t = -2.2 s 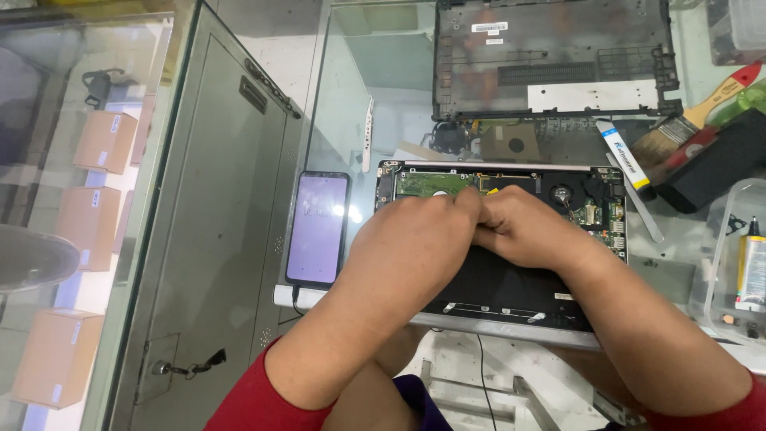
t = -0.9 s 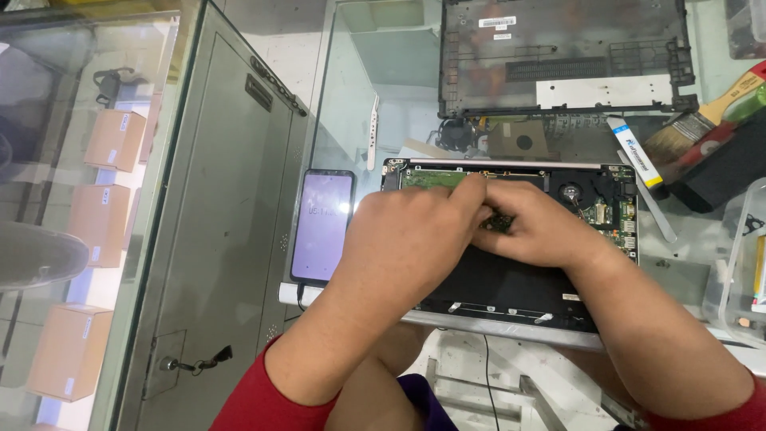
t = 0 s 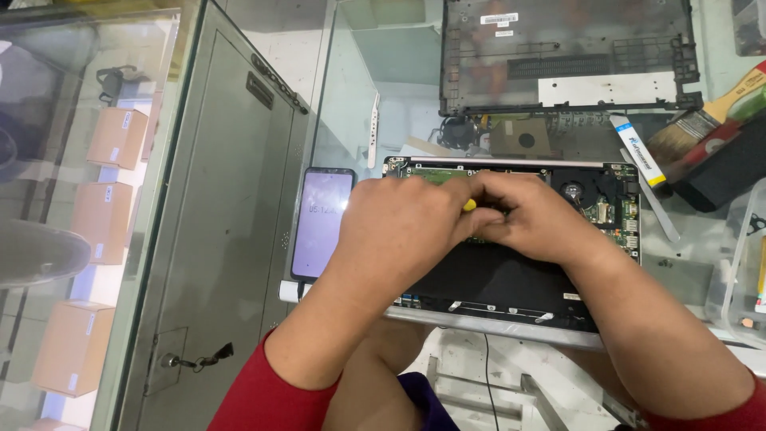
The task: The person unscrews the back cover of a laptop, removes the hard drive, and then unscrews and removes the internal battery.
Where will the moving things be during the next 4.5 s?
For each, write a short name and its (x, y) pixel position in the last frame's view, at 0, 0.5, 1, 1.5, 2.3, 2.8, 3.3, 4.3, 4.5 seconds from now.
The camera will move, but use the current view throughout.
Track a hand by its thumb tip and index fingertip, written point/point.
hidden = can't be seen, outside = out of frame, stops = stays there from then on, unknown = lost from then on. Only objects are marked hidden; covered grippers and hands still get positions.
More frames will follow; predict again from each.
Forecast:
black screwdriver with yellow cap: (472, 207) (470, 207) hidden hidden (506, 157) (527, 145) (488, 184) (492, 171) (491, 171)
green laptop hard drive: (436, 176) (436, 176) (436, 176) (436, 176) (436, 176) (446, 196) (444, 195) stops
left hand: (490, 217)/(463, 189) (488, 225)/(468, 170) (455, 216)/(459, 204) (451, 213)/(453, 207) (464, 171)/(438, 153) (415, 226)/(409, 163) (413, 227)/(409, 165) (409, 230)/(407, 165) (407, 229)/(407, 163)
right hand: (478, 219)/(461, 211) (475, 220)/(467, 215) (466, 218)/(474, 228) (467, 221)/(457, 224) (501, 183)/(489, 161) (521, 163)/(514, 152) (496, 196)/(490, 183) (495, 186)/(498, 170) (497, 184)/(498, 171)

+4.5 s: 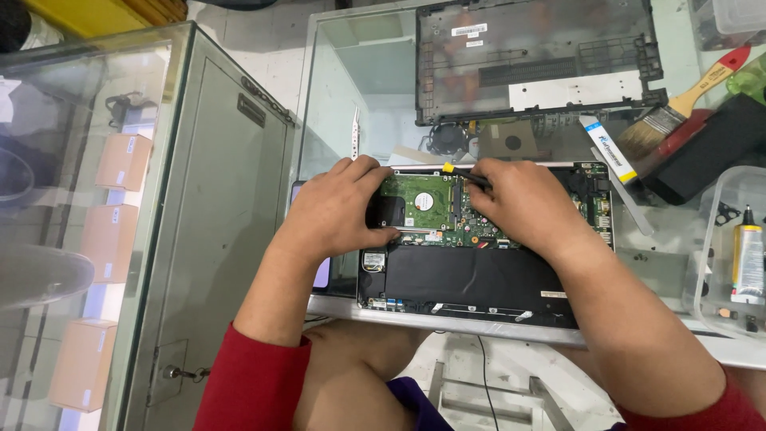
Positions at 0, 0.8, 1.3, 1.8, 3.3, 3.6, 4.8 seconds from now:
black screwdriver with yellow cap: (469, 176) (476, 170) (486, 162) (481, 163) (365, 122) (351, 108) (347, 103)
green laptop hard drive: (418, 204) (407, 200) (399, 200) (319, 117) (335, 128) stops
left hand: (390, 236)/(387, 173) (383, 237)/(378, 169) (364, 209)/(367, 172) (311, 142)/(284, 132) (456, 378)/(441, 342) (440, 374)/(428, 339) (421, 393)/(429, 346)
right hand: (475, 189)/(476, 176) (473, 183)/(477, 170) (478, 176)/(483, 170) (475, 178)/(480, 171) (363, 135)/(376, 141) (349, 117)/(356, 117) (375, 96)/(380, 104)

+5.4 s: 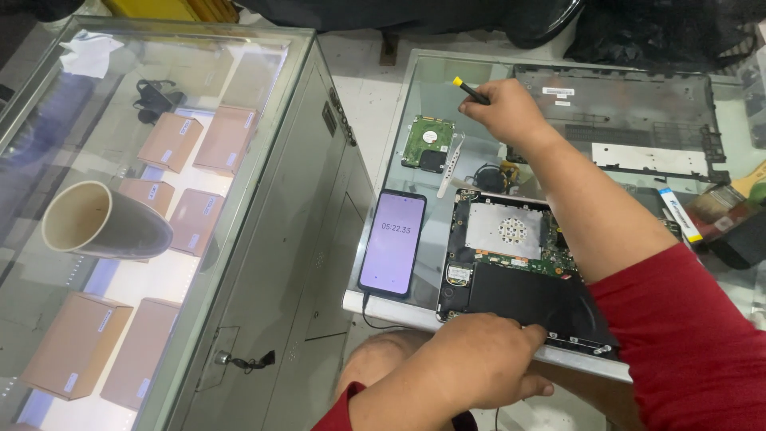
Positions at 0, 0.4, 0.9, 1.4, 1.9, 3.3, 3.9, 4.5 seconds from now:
black screwdriver with yellow cap: (474, 93) (521, 177) (391, 224) (423, 251) (421, 255) (666, 340) (744, 368) outside
left hand: (551, 389)/(525, 351) (512, 239)/(489, 205) (369, 217)/(403, 210) (408, 241)/(433, 246) (419, 251)/(428, 252) (679, 350)/(666, 335) (688, 374)/(688, 358) (756, 367)/outside
right hand: (462, 106)/(467, 114) (541, 193)/(532, 174) (671, 316)/(659, 287) (626, 350)/(617, 287) outside/(742, 292) (710, 419)/(687, 366) outside (741, 359)/(725, 334)

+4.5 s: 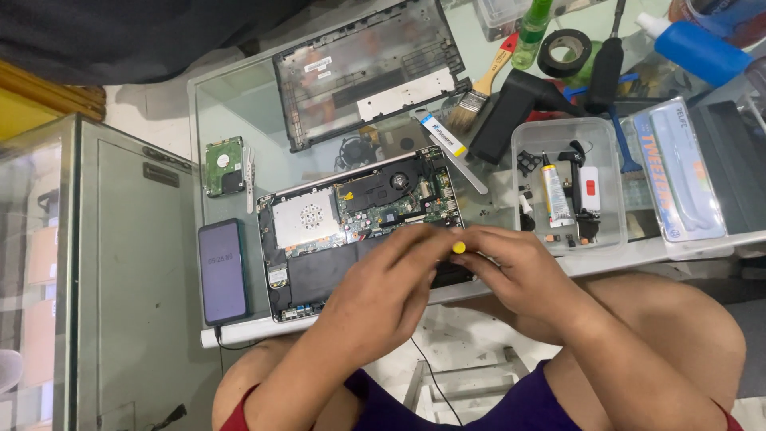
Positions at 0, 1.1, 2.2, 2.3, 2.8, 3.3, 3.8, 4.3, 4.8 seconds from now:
black screwdriver with yellow cap: (458, 249) hidden (487, 223) (514, 205) (499, 207) (473, 212) (471, 216) hidden hidden
left hand: (427, 272)/(456, 233) (479, 277)/(483, 223) (391, 241)/(353, 251) (351, 242)/(318, 259) (393, 325)/(380, 275) (394, 327)/(382, 276) (391, 321)/(381, 276) (447, 216)/(455, 202) (451, 218)/(436, 231)
right hand: (460, 258)/(447, 242) (478, 270)/(473, 269) (488, 240)/(471, 217) (512, 215)/(500, 200) (491, 219)/(491, 209) (474, 222)/(464, 214) (470, 224)/(459, 218) (476, 230)/(466, 231) (464, 232)/(474, 240)

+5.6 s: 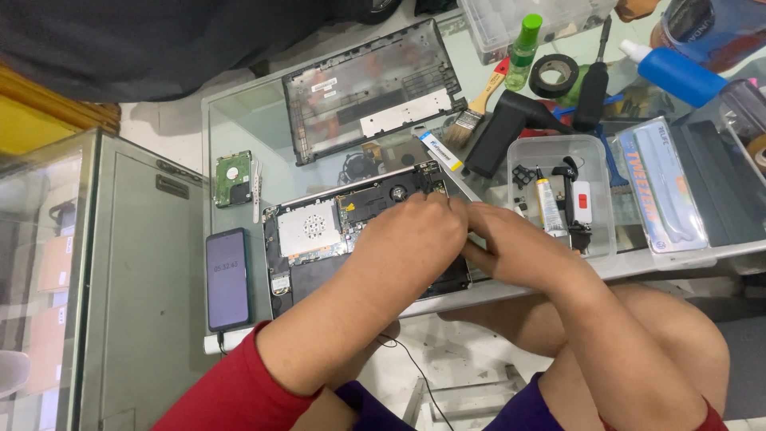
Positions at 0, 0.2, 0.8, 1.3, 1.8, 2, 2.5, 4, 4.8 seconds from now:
black screwdriver with yellow cap: hidden hidden hidden hidden hidden (463, 219) (416, 261) (296, 244) hidden
left hand: (434, 229)/(440, 219) (428, 229)/(434, 226) (431, 221)/(428, 220) (443, 224)/(434, 218) (432, 217)/(441, 205) (455, 230)/(445, 207) (270, 326)/(271, 313) (305, 351)/(283, 316) (254, 257)/(263, 254)
right hand: (454, 242)/(454, 240) (451, 241)/(452, 228) (455, 239)/(452, 229) (459, 237)/(453, 229) (459, 240)/(457, 236) (462, 238)/(457, 231) (412, 278)/(406, 271) (292, 251)/(288, 255) (300, 259)/(302, 261)

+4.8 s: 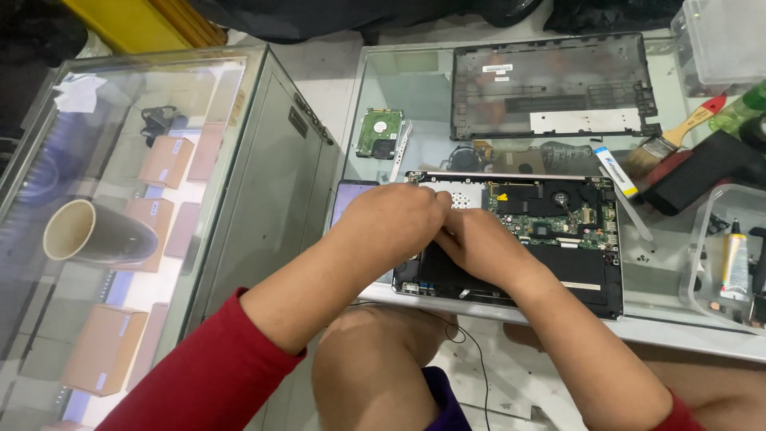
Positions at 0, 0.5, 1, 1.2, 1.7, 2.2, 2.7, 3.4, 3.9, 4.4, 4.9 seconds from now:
black screwdriver with yellow cap: hidden hidden hidden hidden hidden hidden hidden (422, 216) (419, 210) (376, 237) (379, 250)
left hand: (414, 216)/(420, 216) (422, 213)/(424, 215) (413, 206)/(410, 214) (412, 221)/(421, 204) (429, 214)/(426, 190) (426, 212)/(417, 187) (422, 212)/(419, 208) (432, 220)/(412, 218) (437, 225)/(417, 210) (379, 231)/(394, 233) (391, 252)/(400, 243)
right hand: (437, 233)/(436, 236) (432, 227)/(442, 240) (422, 234)/(425, 220) (428, 227)/(421, 222) (427, 223)/(426, 228) (430, 222)/(428, 224) (434, 222)/(424, 228) (433, 229)/(424, 221) (439, 230)/(423, 225) (469, 280)/(469, 235) (449, 286)/(448, 237)

